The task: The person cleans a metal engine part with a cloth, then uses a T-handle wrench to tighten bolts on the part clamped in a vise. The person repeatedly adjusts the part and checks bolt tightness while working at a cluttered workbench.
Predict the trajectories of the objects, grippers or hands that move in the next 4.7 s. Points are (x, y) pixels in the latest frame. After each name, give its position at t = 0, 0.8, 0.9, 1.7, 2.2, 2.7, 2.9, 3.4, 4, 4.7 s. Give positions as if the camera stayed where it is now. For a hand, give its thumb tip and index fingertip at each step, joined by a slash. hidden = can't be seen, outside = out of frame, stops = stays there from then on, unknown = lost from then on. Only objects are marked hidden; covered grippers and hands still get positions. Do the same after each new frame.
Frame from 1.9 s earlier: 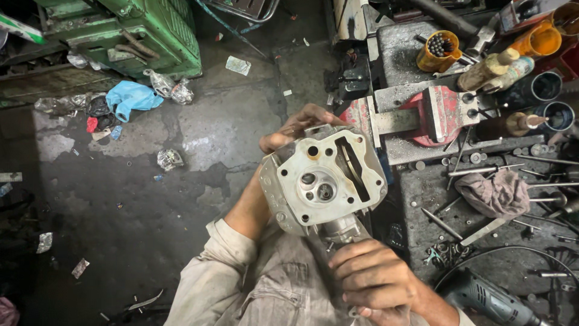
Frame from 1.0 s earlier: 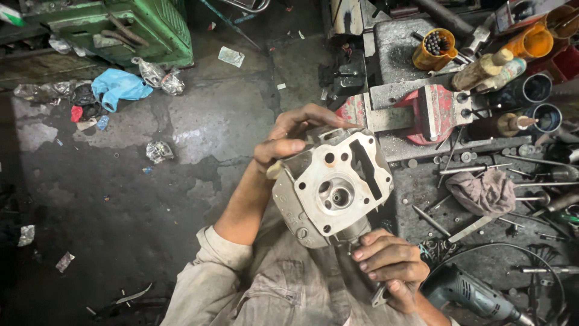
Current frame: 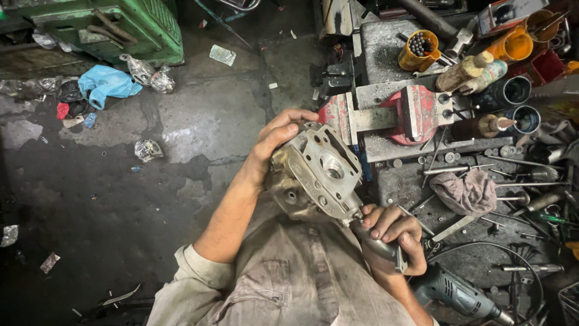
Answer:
metal engine cylinder head: (318, 176) (362, 173) (376, 172) (385, 128) (377, 128) (378, 122) (378, 120) (376, 119) (382, 116) (381, 121)
vise handle rod: hidden hidden hidden hidden (298, 130) (301, 120) (307, 89) (343, 113) (322, 111) (303, 110)
left hand: (290, 129)/(314, 119) (335, 134)/(377, 116) (356, 131)/(397, 114) (392, 81)/(395, 81) (310, 93)/(320, 108) (316, 77)/(320, 94) (309, 55)/(316, 65) (339, 120)/(328, 132) (344, 127)/(330, 136) (318, 62)/(330, 57)
right hand: (409, 239)/(387, 240) (401, 242)/(363, 226) (419, 243)/(385, 220) (377, 188)/(386, 176) (373, 185)/(379, 174) (373, 180)/(381, 169) (375, 179)/(384, 169) (373, 175)/(378, 164) (371, 174)/(370, 162) (373, 171)/(380, 152)

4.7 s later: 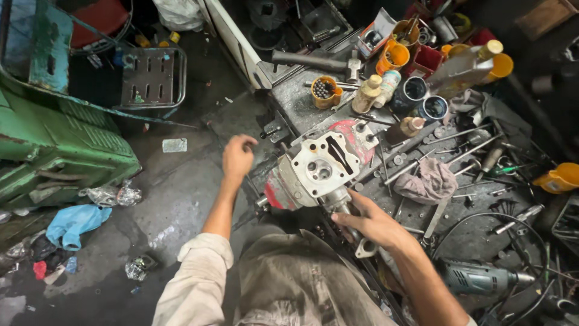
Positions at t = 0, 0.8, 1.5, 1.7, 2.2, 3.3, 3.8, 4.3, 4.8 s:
pinkish cloth rag: (428, 182) (428, 182) (428, 182) (428, 182) (428, 182) (428, 182) (428, 182) (428, 182) (509, 197)
vise handle rod: (253, 186) (253, 187) (254, 187) (244, 174) (271, 219) (267, 212) (261, 213) (257, 207) (268, 206)
left hand: (246, 141)/(253, 133) (241, 147)/(251, 153) (242, 148)/(255, 153) (227, 131)/(245, 141) (316, 249)/(315, 245) (290, 213)/(288, 211) (285, 200)/(274, 174) (295, 205)/(294, 186) (332, 232)/(325, 229)
right hand: (334, 218)/(334, 193) (330, 206)/(329, 196) (337, 219)/(339, 192) (339, 218)/(336, 194) (340, 217)/(340, 193) (337, 218)/(352, 202) (336, 222)/(347, 199) (386, 186)/(388, 184) (517, 210)/(529, 208)

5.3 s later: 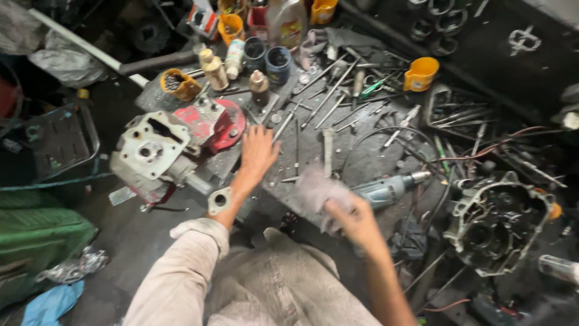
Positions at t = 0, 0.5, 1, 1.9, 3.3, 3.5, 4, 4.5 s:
pinkish cloth rag: (320, 194) (325, 221) (292, 252) (246, 310) (314, 134) stops
steel T-handle wrench: (284, 125) (284, 146) (264, 272) outside outside outside outside (212, 315)
small steel cutter bit: hidden hidden hidden hidden outside outside outside (252, 323)
left hand: (282, 141)/(272, 128) (286, 163)/(275, 156) (266, 288)/(259, 280) outside outside outside outside (191, 316)/(184, 301)
right hand: (330, 203)/(327, 192) (342, 243)/(330, 213) (296, 277)/(278, 260) outside outside outside outside outside

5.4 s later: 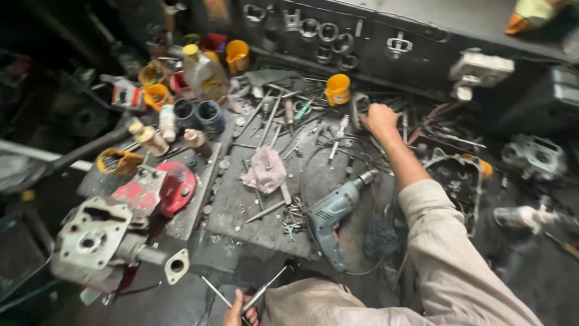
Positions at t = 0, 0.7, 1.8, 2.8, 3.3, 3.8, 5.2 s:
steel T-handle wrench: (253, 299) (251, 245) (251, 264) outside outside outside outside
blue cutter bit with pilot rod: hidden (288, 207) (279, 248) (264, 319) outside outside outside
left hand: (239, 276)/(260, 290) (258, 249)/(256, 236) (260, 271)/(263, 259) outside outside outside outside
right hand: (357, 113)/(369, 111) (293, 210)/(289, 198) (287, 226)/(280, 233) (265, 296)/(257, 303) outside outside outside

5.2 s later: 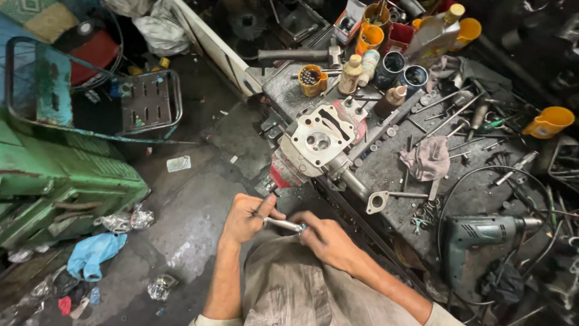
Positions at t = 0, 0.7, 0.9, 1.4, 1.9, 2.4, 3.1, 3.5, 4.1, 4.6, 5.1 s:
steel T-handle wrench: (280, 223) (275, 217) (278, 219) (261, 176) (406, 173) (358, 175) (335, 167) (341, 156) (329, 142) (331, 151) (351, 160)
blue cutter bit with pilot rod: (302, 228) (297, 225) (288, 206) (260, 147) (376, 152) (334, 161) (320, 157) (321, 150) (304, 133) (317, 141) (324, 150)
left hand: (275, 199)/(280, 213) (267, 192)/(276, 209) (271, 192)/(279, 208) (264, 207)/(264, 177) (297, 170)/(292, 155) (297, 154)/(290, 125) (301, 160)/(290, 129) (301, 156)/(288, 128) (323, 171)/(315, 181) (320, 201)/(296, 173) (404, 104)/(397, 113)
right hand: (301, 233)/(300, 229) (293, 232)/(298, 225) (297, 221)/(294, 239) (321, 259)/(319, 182) (394, 181)/(399, 151) (368, 196)/(347, 161) (353, 177)/(329, 165) (342, 160)/(333, 156) (370, 135)/(350, 106) (350, 167)/(332, 151) (345, 146)/(332, 150)

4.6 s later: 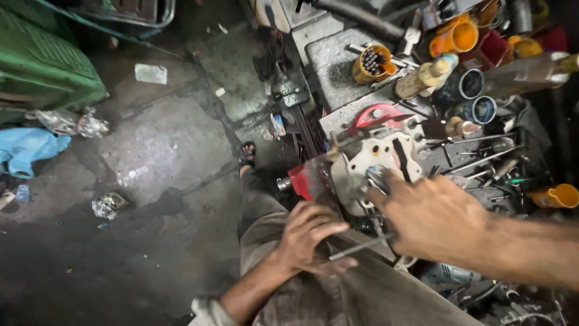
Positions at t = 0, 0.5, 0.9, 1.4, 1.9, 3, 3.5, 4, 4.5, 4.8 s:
steel T-handle wrench: (387, 195) (405, 212) (401, 206) (389, 207) (403, 217) (411, 223) (406, 216) (395, 214) (418, 226) (413, 226)
blue cutter bit with pilot rod: (374, 173) (373, 181) (372, 177) (376, 188) (372, 184) (380, 191) (370, 182) (379, 193) stops
left hand: (362, 259)/(347, 218) (505, 186)/(474, 174) (411, 265)/(356, 253) (359, 284)/(361, 220) (528, 168)/(470, 170) (506, 180)/(485, 173) (416, 261)/(355, 245) (352, 296)/(360, 222) (478, 232)/(455, 204) (474, 156)/(468, 148)
right hand: (408, 230)/(386, 192) (413, 204)/(390, 195) (447, 240)/(437, 196) (405, 259)/(381, 208) (425, 217)/(407, 196) (413, 218)/(407, 203) (451, 244)/(451, 200) (411, 270)/(387, 215) (422, 205)/(399, 201) outside/(441, 237)

